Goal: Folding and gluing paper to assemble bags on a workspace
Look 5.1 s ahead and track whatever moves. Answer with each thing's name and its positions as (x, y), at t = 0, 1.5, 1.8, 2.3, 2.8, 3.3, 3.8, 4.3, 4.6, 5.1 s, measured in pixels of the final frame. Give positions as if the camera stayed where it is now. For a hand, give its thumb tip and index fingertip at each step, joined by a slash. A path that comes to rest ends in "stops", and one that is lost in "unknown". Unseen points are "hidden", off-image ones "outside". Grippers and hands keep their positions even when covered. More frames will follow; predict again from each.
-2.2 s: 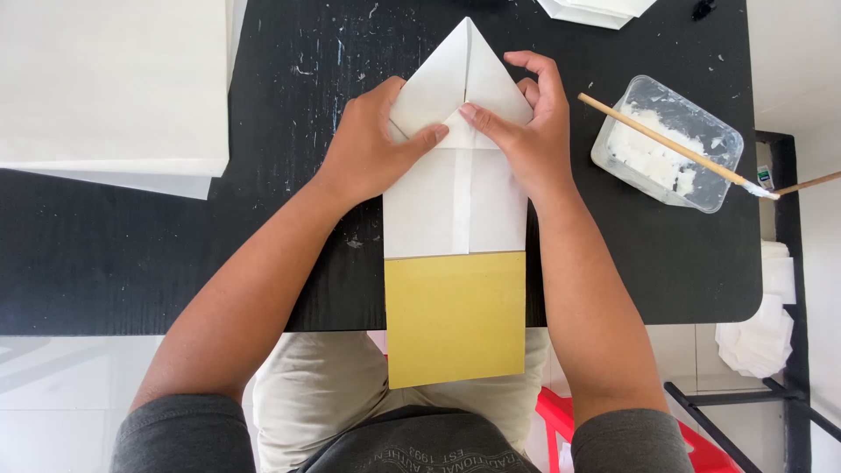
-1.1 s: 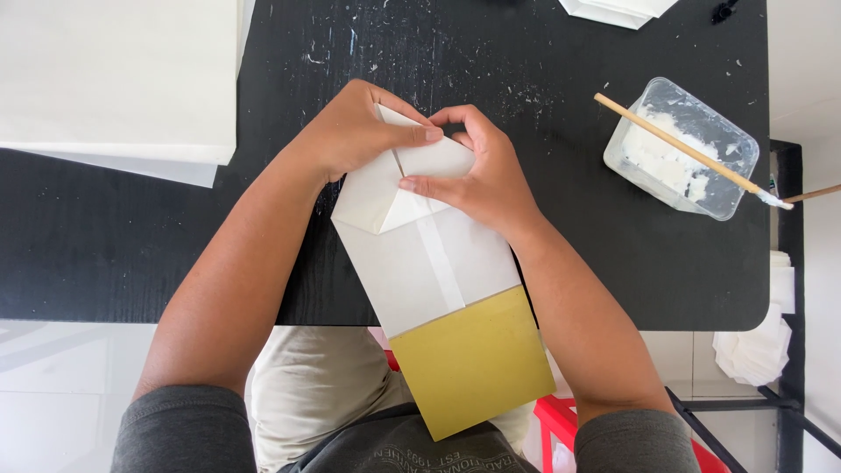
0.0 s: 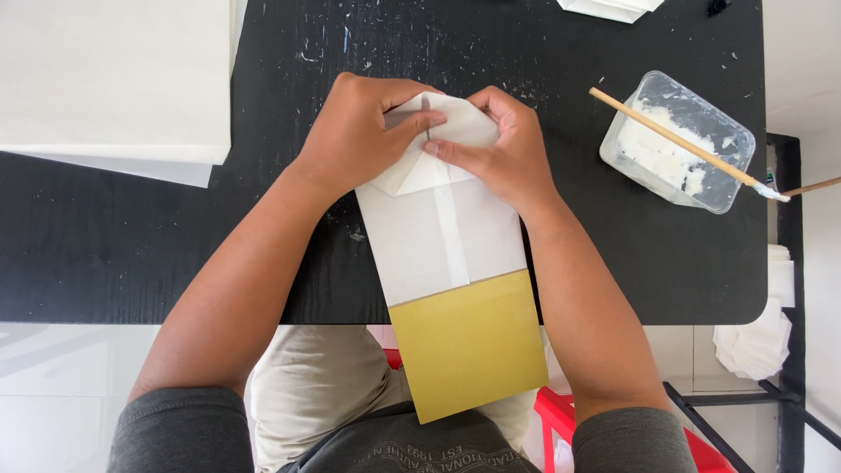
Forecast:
left hand: (435, 114)/(444, 111) (423, 113)/(451, 108) (451, 127)/(463, 125) (448, 117)/(441, 74) (445, 139)/(450, 86) (431, 93)/(439, 101) (445, 122)/(435, 104) (448, 120)/(440, 93) (455, 116)/(449, 85) (420, 75)/(433, 87)
right hand: (427, 144)/(455, 125) (430, 137)/(459, 126) (448, 126)/(475, 117) (454, 119)/(481, 111) (465, 105)/(485, 104) (456, 116)/(485, 103) (469, 102)/(495, 90) (470, 95)/(494, 89) (468, 108)/(500, 91) (467, 103)/(492, 98)

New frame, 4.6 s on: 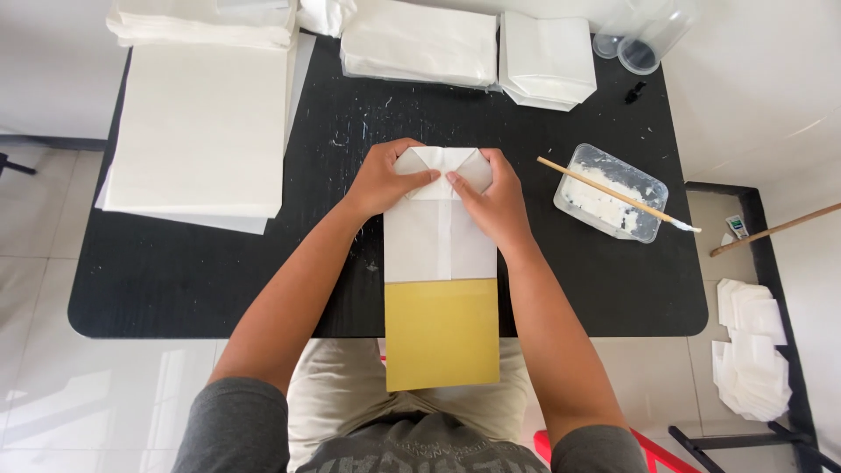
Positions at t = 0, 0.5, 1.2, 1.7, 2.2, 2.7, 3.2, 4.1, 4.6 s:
white paper bag with yellow card insert: (442, 265) (436, 267) (438, 270) (439, 260) (439, 247) stops
wooden glue brush: (618, 194) (618, 194) (618, 194) (618, 194) (618, 194) (611, 190) (654, 147) (744, 187) (745, 209)
left hand: (439, 178)/(434, 159) (416, 153)/(425, 160) (442, 174)/(439, 162) (438, 165)/(423, 130) (428, 190)/(427, 170) (430, 185)/(427, 167) (432, 188)/(427, 158) (430, 180)/(429, 159) (432, 181)/(433, 161)
right hand: (447, 173)/(469, 161) (448, 170)/(466, 166) (450, 178)/(469, 173) (467, 166)/(480, 157) (489, 163)/(488, 157) (611, 196)/(612, 184) (649, 163)/(647, 163) (705, 183)/(705, 170) (704, 200)/(699, 190)

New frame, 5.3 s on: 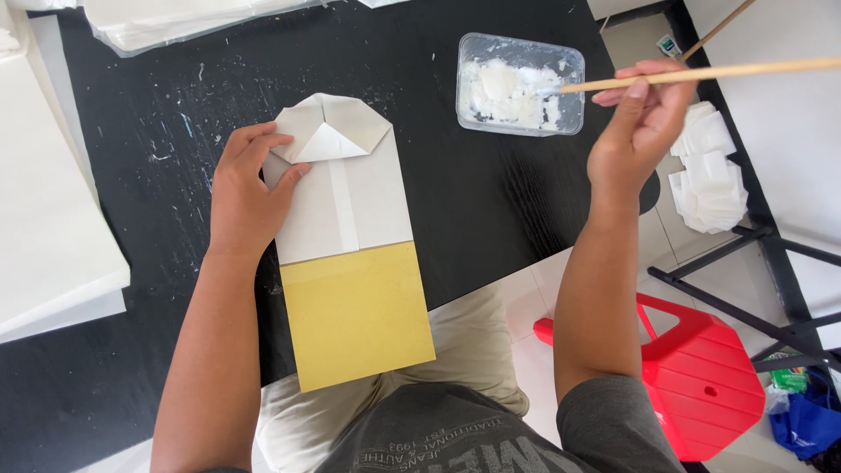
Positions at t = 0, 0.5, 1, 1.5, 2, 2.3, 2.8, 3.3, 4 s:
wooden glue brush: (690, 75) (660, 59) (665, 78) (536, 26) (433, 66) (409, 77) (393, 80) (393, 81) (400, 85)
left hand: (301, 166)/(291, 143) (301, 168)/(291, 144) (294, 168)/(294, 141) (329, 181)/(335, 146) (379, 220)/(359, 187) (379, 213)/(349, 180) (382, 218)/(348, 187) (383, 220)/(351, 196) (395, 227)/(362, 195)
right hand: (645, 79)/(639, 69) (613, 62)/(607, 53) (657, 67)/(655, 74) (535, 21)/(546, 12) (414, 71)/(424, 57) (389, 85)/(397, 71) (369, 93)/(380, 77) (364, 95)/(375, 79) (372, 99)/(378, 85)

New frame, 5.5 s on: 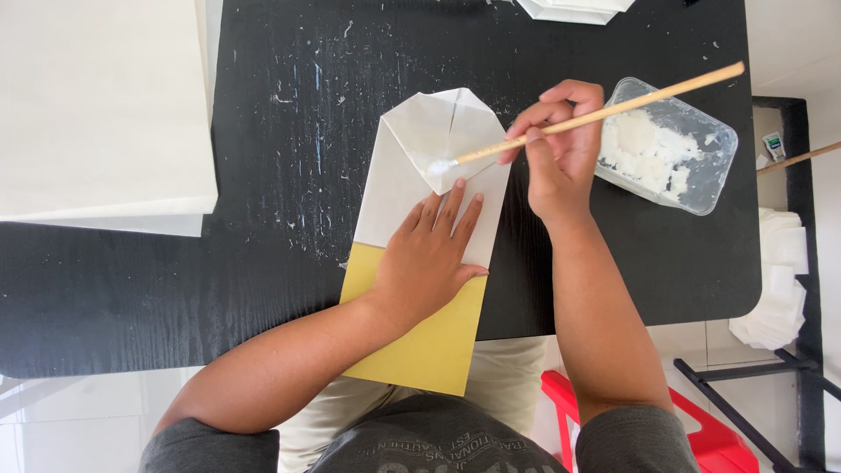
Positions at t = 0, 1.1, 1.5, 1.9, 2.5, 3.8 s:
wooden glue brush: (587, 118) (600, 105) (572, 115) (580, 113) (623, 97) (596, 108)
left hand: (485, 272)/(478, 198) (485, 272)/(478, 200) (484, 272)/(477, 200) (486, 272)/(476, 201) (471, 244)/(444, 238) (432, 185)/(447, 173)
right hand: (528, 125)/(546, 106) (547, 111)/(556, 97) (518, 117)/(534, 99) (522, 118)/(534, 103) (585, 90)/(597, 79) (567, 97)/(582, 83)

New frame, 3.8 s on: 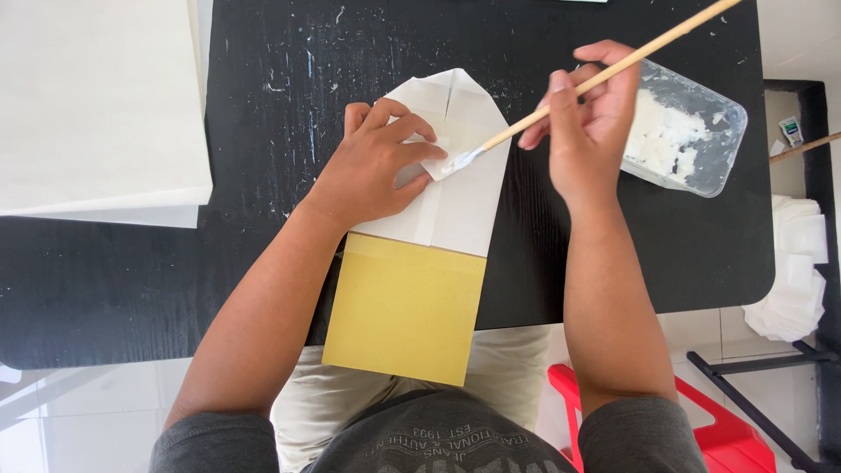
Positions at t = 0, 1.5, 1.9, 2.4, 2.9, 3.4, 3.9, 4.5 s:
wooden glue brush: (591, 83) (625, 85) (632, 84) (661, 85) (655, 81) (673, 76) (706, 98) (681, 147)
right hand: (561, 72)/(577, 57) (559, 98)/(571, 72) (564, 98)/(578, 74) (588, 94)/(602, 71) (584, 88)/(604, 66) (643, 65)/(658, 39) (718, 55)/(710, 65) (685, 157)/(658, 146)

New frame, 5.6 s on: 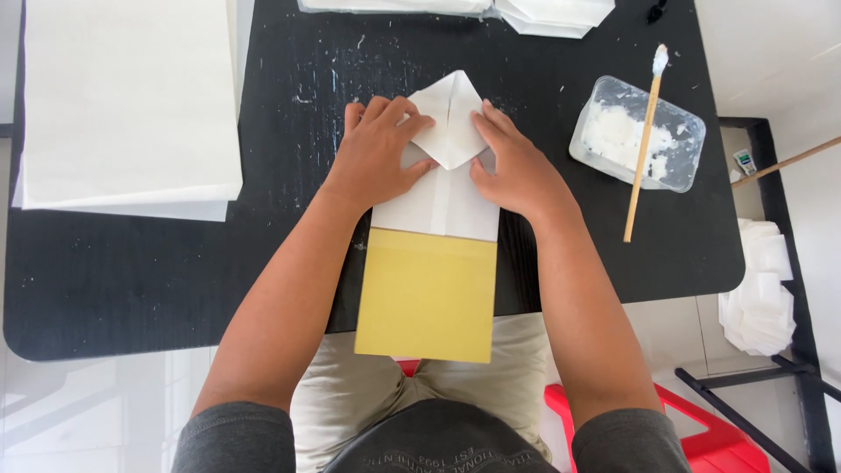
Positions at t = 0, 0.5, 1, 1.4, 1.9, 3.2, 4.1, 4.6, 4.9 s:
left hand: (427, 165)/(431, 127) (421, 152)/(418, 138) (420, 139)/(412, 119) (426, 135)/(433, 112) (413, 156)/(407, 141) (457, 185)/(447, 132) (423, 164)/(420, 130) (409, 163)/(405, 146) (410, 160)/(404, 144)
right hand: (478, 169)/(477, 120) (456, 164)/(449, 127) (449, 139)/(454, 111) (451, 142)/(452, 126) (450, 145)/(466, 151) (493, 148)/(466, 123) (456, 156)/(447, 125) (463, 158)/(452, 127) (440, 153)/(428, 122)

